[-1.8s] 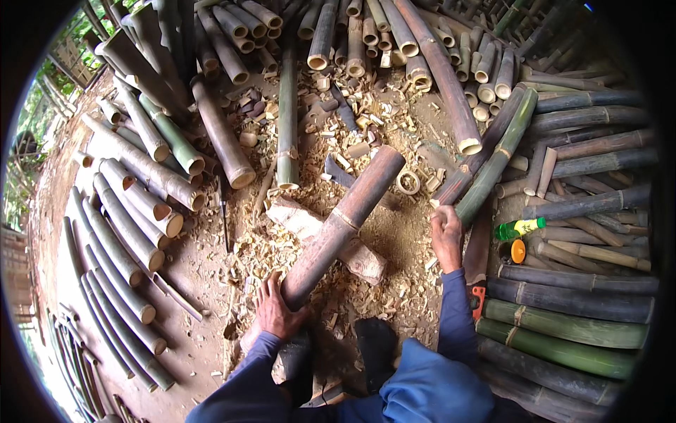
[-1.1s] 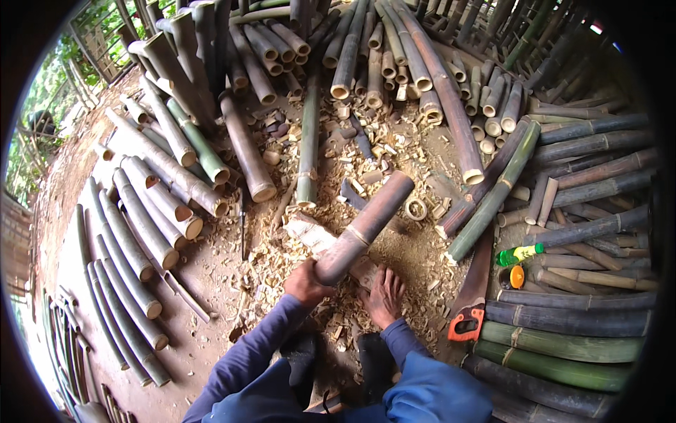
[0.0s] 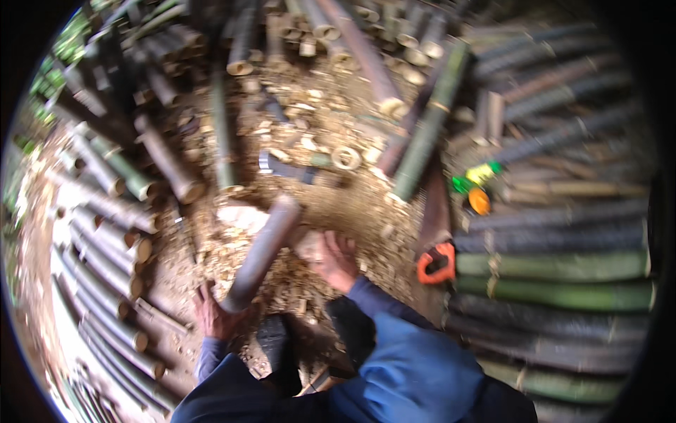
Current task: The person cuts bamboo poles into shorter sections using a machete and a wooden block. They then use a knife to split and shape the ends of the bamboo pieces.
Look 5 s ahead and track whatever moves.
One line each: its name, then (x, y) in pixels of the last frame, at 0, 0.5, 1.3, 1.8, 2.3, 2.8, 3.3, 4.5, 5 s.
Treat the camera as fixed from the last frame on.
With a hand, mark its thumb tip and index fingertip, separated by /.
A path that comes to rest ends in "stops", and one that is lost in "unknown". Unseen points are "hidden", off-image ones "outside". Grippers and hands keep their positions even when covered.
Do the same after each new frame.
brown bamboo section: (257, 261) (249, 273) (252, 282) (247, 288) (250, 285) (263, 272) (267, 267) (262, 263) (229, 276)
wooden block: (285, 233) (280, 237) (280, 237) (280, 237) (280, 237) (280, 237) (280, 237) (277, 230) (311, 244)
long knife with dark handle: hidden hidden (433, 228) (423, 226) (417, 239) (282, 227) (301, 174) (352, 228) (357, 264)
left hand: (248, 305)/(214, 282) (227, 318)/(207, 288) (249, 320)/(218, 301) (249, 316)/(219, 304) (253, 315)/(230, 302) (268, 293)/(248, 285) (269, 287)/(252, 281) (266, 283)/(250, 262) (223, 294)/(222, 263)
right hand: (316, 263)/(321, 233) (428, 303)/(431, 303) (425, 255)/(442, 250) (407, 253)/(421, 257) (409, 256)/(415, 248) (313, 247)/(325, 233) (325, 196)/(339, 200) (336, 268)/(343, 260) (345, 298)/(349, 293)

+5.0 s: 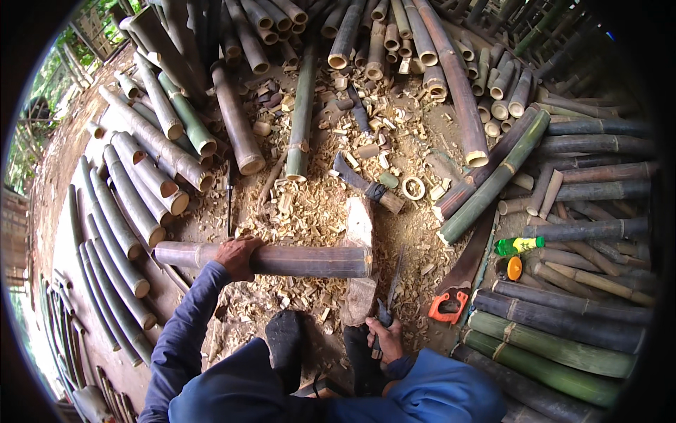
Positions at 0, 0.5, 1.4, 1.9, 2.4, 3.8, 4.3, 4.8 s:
brown bamboo section: (266, 260) (271, 258) (273, 264) (275, 265) (273, 268) stops
long knife with dark handle: (392, 291) (408, 257) (384, 263) (375, 255) (374, 248) (372, 252) (376, 249) (388, 261)
left hand: (253, 275)/(264, 245) (293, 272)/(299, 248) (294, 278)/(295, 255) (292, 280)/(297, 256) (293, 276)/(296, 255) (295, 278)/(299, 248) (288, 286)/(290, 260) (292, 283)/(292, 259)
right hand: (370, 319)/(375, 315) (394, 294)/(405, 279) (387, 295)/(397, 282) (389, 290)/(399, 277) (385, 289)/(397, 272) (389, 283)/(397, 270) (389, 287)/(400, 268) (391, 284)/(403, 272)

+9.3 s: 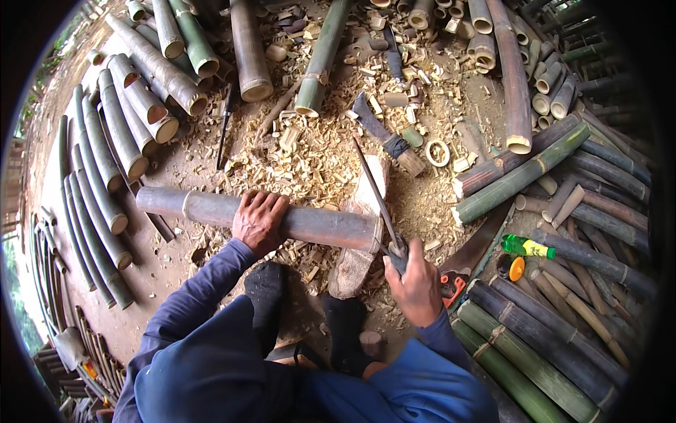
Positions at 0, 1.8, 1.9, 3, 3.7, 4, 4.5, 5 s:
long knife with dark handle: (382, 209) (387, 218) (387, 214) (386, 216) (387, 223) (397, 210) (394, 220) (387, 218)

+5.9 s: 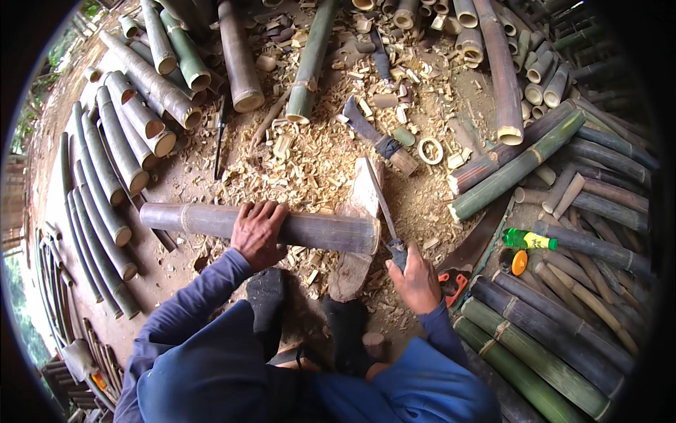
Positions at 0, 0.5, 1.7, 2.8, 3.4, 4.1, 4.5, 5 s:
brown bamboo section: (260, 224) (257, 229) (277, 118) (291, 193) (351, 217) (345, 220) stops
wooden block: (357, 228) (357, 228) (357, 228) (350, 194) (353, 175) stops
long knife with dark handle: (386, 214) (379, 216) (414, 263) stops
left hand: (282, 242)/(283, 207) (283, 241)/(283, 212) (211, 190)/(223, 157) (319, 241)/(283, 209) (338, 261)/(327, 232) (214, 273)/(217, 265) (230, 200)/(229, 190) (349, 218)/(351, 205)
right hand: (391, 261)/(406, 253) (384, 261)/(398, 251) (402, 170)/(416, 145) (362, 246)/(394, 202) (381, 244)/(408, 216) (390, 313)/(405, 305) (408, 332)/(420, 328) (412, 370)/(424, 367)

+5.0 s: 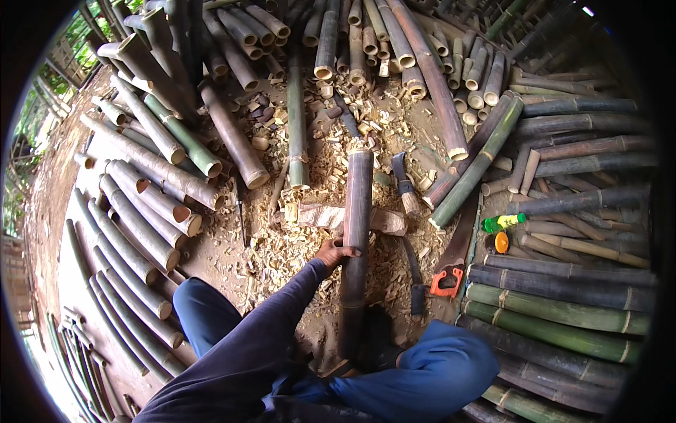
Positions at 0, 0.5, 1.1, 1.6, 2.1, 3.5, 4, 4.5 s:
brown bamboo section: (355, 252) (362, 257) (359, 242) (369, 209) (369, 209) (369, 209) (369, 209) hidden
broad knife with black wrapped handle: (345, 115) (345, 115) (345, 115) (345, 115) (351, 109) (387, 240) hidden hidden
left hand: (358, 251)/(356, 241) (370, 258)/(355, 250) (368, 260)/(349, 254) (308, 212)/(296, 197) (313, 206)/(309, 197) (323, 244)/(311, 215) (324, 215)/(321, 197) (351, 205)/(346, 186)
right hand: (443, 355)/(452, 350) (447, 382)/(456, 378) (444, 352)/(451, 348) (399, 175)/(403, 178) (349, 130)/(358, 126) (382, 261)/(386, 261) (585, 329)/(592, 337) (587, 393)/(577, 402)

